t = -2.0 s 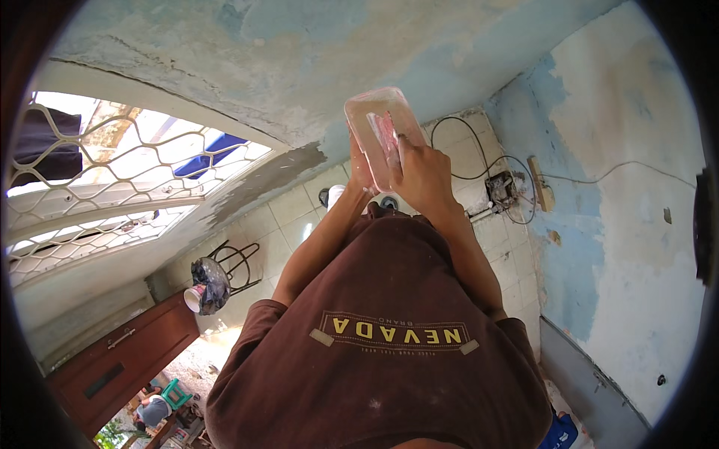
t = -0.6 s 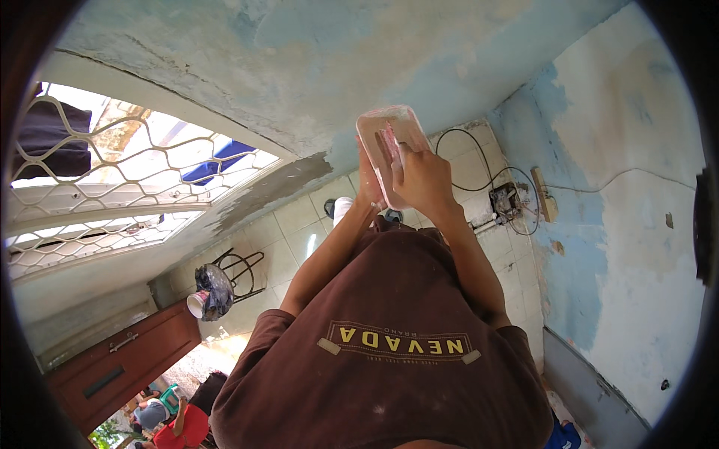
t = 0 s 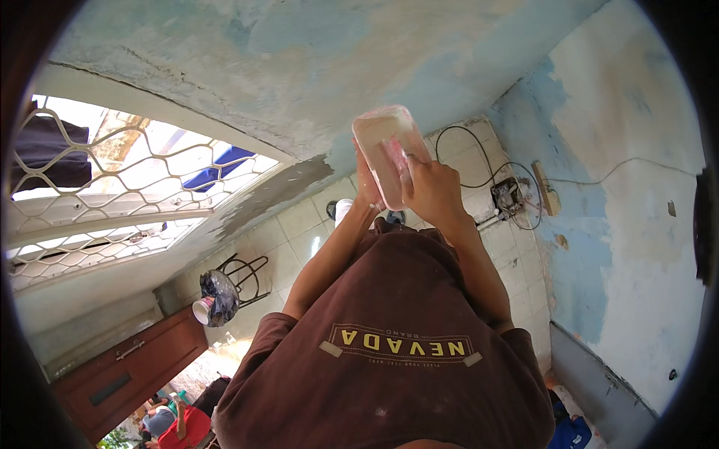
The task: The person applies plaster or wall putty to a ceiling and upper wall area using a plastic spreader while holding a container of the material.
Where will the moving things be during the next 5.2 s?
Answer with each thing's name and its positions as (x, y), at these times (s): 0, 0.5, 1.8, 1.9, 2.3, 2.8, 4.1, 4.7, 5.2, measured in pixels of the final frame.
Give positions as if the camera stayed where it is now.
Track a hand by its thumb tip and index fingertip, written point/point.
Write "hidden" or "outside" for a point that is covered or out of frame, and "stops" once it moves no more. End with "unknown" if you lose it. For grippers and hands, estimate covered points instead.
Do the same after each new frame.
pink rectangular putty container: (391, 155) (388, 154) (384, 171) (385, 172) (383, 170) (382, 169) (384, 169) (386, 165) (386, 163)
red plastic putty spreader: (397, 159) (413, 142) (392, 173) (398, 169) (396, 164) (385, 172) (389, 176) (400, 154) (410, 148)
left hand: (357, 142)/(392, 131) (361, 138)/(396, 126) (353, 155)/(391, 144) (358, 155)/(393, 144) (351, 153)/(390, 144) (347, 152)/(389, 146) (357, 154)/(387, 144) (358, 149)/(391, 139) (356, 145)/(393, 136)
right hand: (406, 177)/(413, 172) (423, 168)/(427, 152) (402, 179)/(409, 182) (411, 174)/(419, 175) (403, 180)/(411, 179) (391, 181)/(399, 184) (396, 191)/(405, 189) (410, 177)/(415, 172) (417, 174)/(422, 166)

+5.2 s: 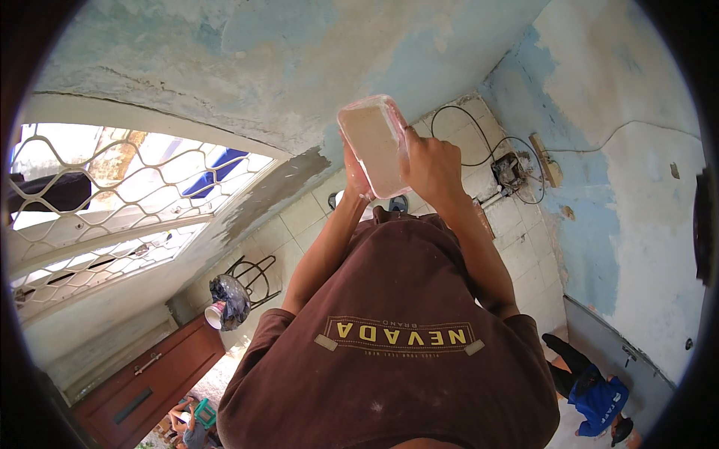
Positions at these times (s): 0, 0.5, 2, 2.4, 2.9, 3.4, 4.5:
red plastic putty spreader: (397, 127) (377, 142) (379, 145) (392, 144) (375, 142) (374, 148) (384, 143)
right hand: (407, 153)/(411, 144) (383, 156)/(392, 157) (384, 152)/(394, 157) (404, 143)/(418, 154) (381, 153)/(393, 161) (380, 158)/(391, 164) (392, 157)/(400, 155)

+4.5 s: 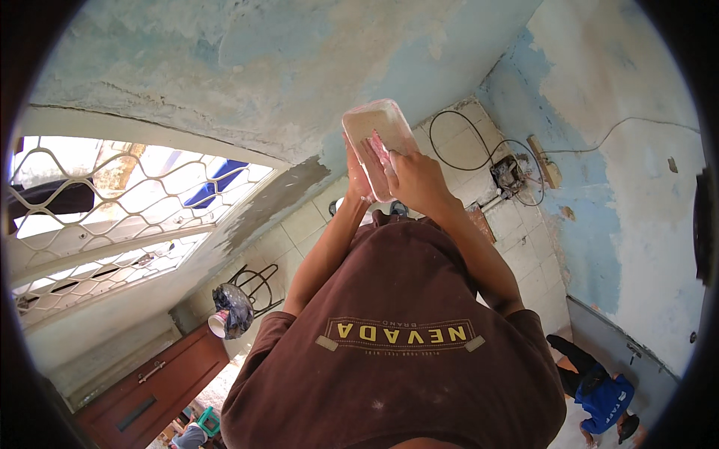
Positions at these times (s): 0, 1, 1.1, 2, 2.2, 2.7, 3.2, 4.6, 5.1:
red plastic putty spreader: (380, 153) (362, 151) (364, 157) (377, 147) (393, 142) (387, 147) (400, 133) (397, 144) (367, 162)
left hand: (344, 137)/(379, 123) (345, 147)/(369, 132) (346, 147)/(369, 131) (346, 142)/(373, 127) (347, 139)/(381, 126) (353, 137)/(382, 123) (353, 139)/(380, 125) (342, 143)/(377, 129) (343, 149)/(370, 136)
right hand: (387, 166)/(395, 164) (371, 171)/(380, 169) (373, 170)/(382, 168) (388, 162)/(395, 159) (401, 167)/(407, 161) (393, 164)/(397, 160) (413, 144)/(419, 141) (406, 147)/(420, 155) (373, 170)/(383, 175)

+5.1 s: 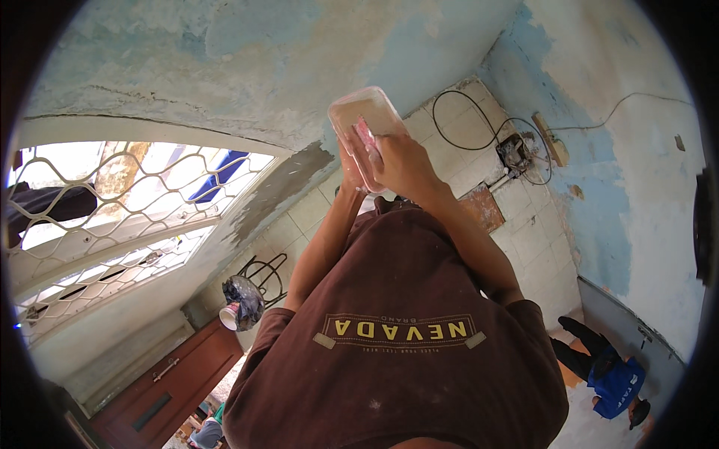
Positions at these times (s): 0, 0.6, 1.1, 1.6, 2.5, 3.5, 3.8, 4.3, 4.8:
pink rectangular putty container: (368, 138) (364, 144) (370, 142) (371, 140) (369, 136) (356, 132) (330, 145) (311, 156) (323, 148)
red plastic putty spreader: (366, 141) (374, 135) (367, 142) (376, 138) (368, 122) (408, 106) (390, 79) (409, 53) outside
left hand: (342, 131)/(369, 115) (335, 134)/(363, 118) (334, 131)/(370, 114) (335, 127)/(373, 114) (340, 125)/(367, 109) (322, 128)/(353, 110) (297, 142)/(322, 124) (280, 158)/(300, 138) (295, 156)/(311, 134)
right hand: (372, 149)/(383, 154) (387, 147)/(392, 144) (373, 155)/(383, 155) (380, 143)/(398, 151) (378, 139)/(381, 128) (422, 116)/(422, 108) (391, 66)/(387, 68) (410, 41)/(404, 48) outside

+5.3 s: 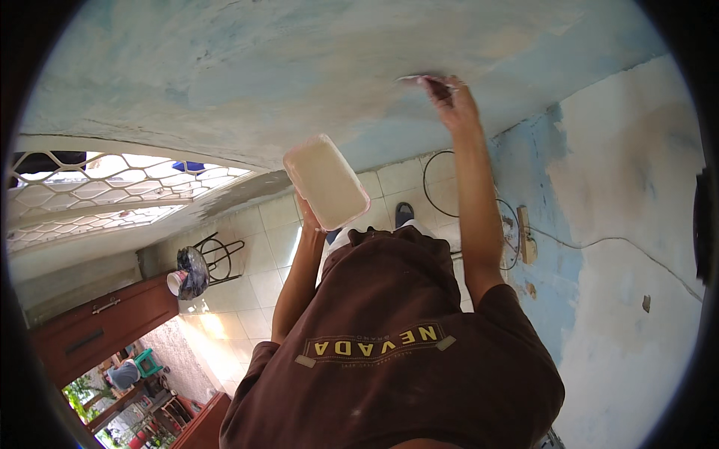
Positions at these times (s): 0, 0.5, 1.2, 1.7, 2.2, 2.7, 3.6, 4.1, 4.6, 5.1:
pink rectangular putty container: (326, 182) (370, 174) (390, 163) (383, 153) (350, 170) (345, 172) (359, 173) (354, 180) (354, 180) (363, 173)
red plastic putty spreader: (427, 83) (392, 167) (409, 156) (429, 150) (423, 110) (418, 130) (481, 67) (411, 99) (425, 129) (546, 75)
left hand: (301, 183)/(325, 164) (341, 165)/(368, 148) (359, 147)/(396, 135) (355, 144)/(391, 130) (325, 168)/(346, 153) (317, 175)/(333, 159) (330, 175)/(350, 156) (324, 183)/(343, 163) (323, 185)/(341, 165) (334, 172)/(353, 154)
right hand: (447, 78)/(437, 76) (402, 171)/(404, 150) (422, 164)/(428, 158) (446, 155)/(445, 144) (431, 103)/(422, 103) (423, 119)/(417, 119) (500, 71)/(489, 67) (414, 95)/(405, 95) (429, 117)/(425, 120) (562, 77)/(552, 71)

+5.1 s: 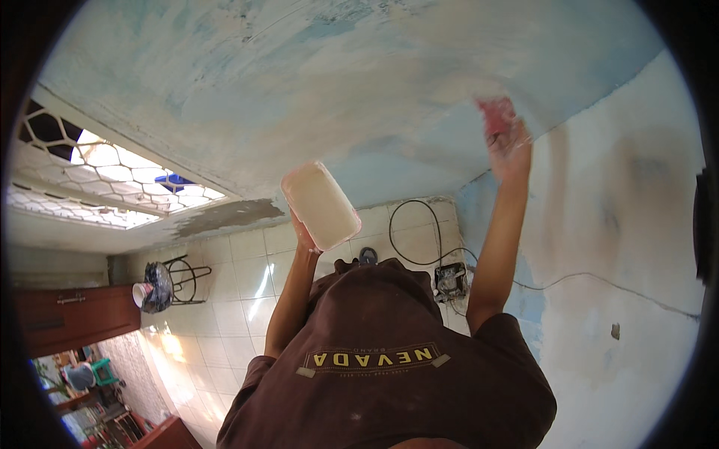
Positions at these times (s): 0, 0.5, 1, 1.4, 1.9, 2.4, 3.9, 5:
pink rectangular putty container: (321, 207) (288, 217) (273, 214) (283, 210) (293, 202) (300, 197) (328, 195) (321, 201)
red plastic putty spreader: (495, 114) (353, 128) (398, 105) (490, 139) (458, 129) (441, 121) (397, 122) (323, 188)
left hand: (295, 203)/(314, 188) (264, 210)/(283, 199) (250, 209)/(272, 199) (260, 203)/(285, 193) (271, 195)/(300, 186) (279, 194)/(310, 180) (312, 195)/(331, 179) (295, 189)/(323, 175)
right hand: (510, 115)/(502, 111) (340, 138)/(352, 126) (382, 111)/(398, 100) (479, 129)/(492, 127) (452, 128)/(463, 119) (430, 128)/(443, 116) (387, 131)/(397, 114) (331, 194)/(335, 183)

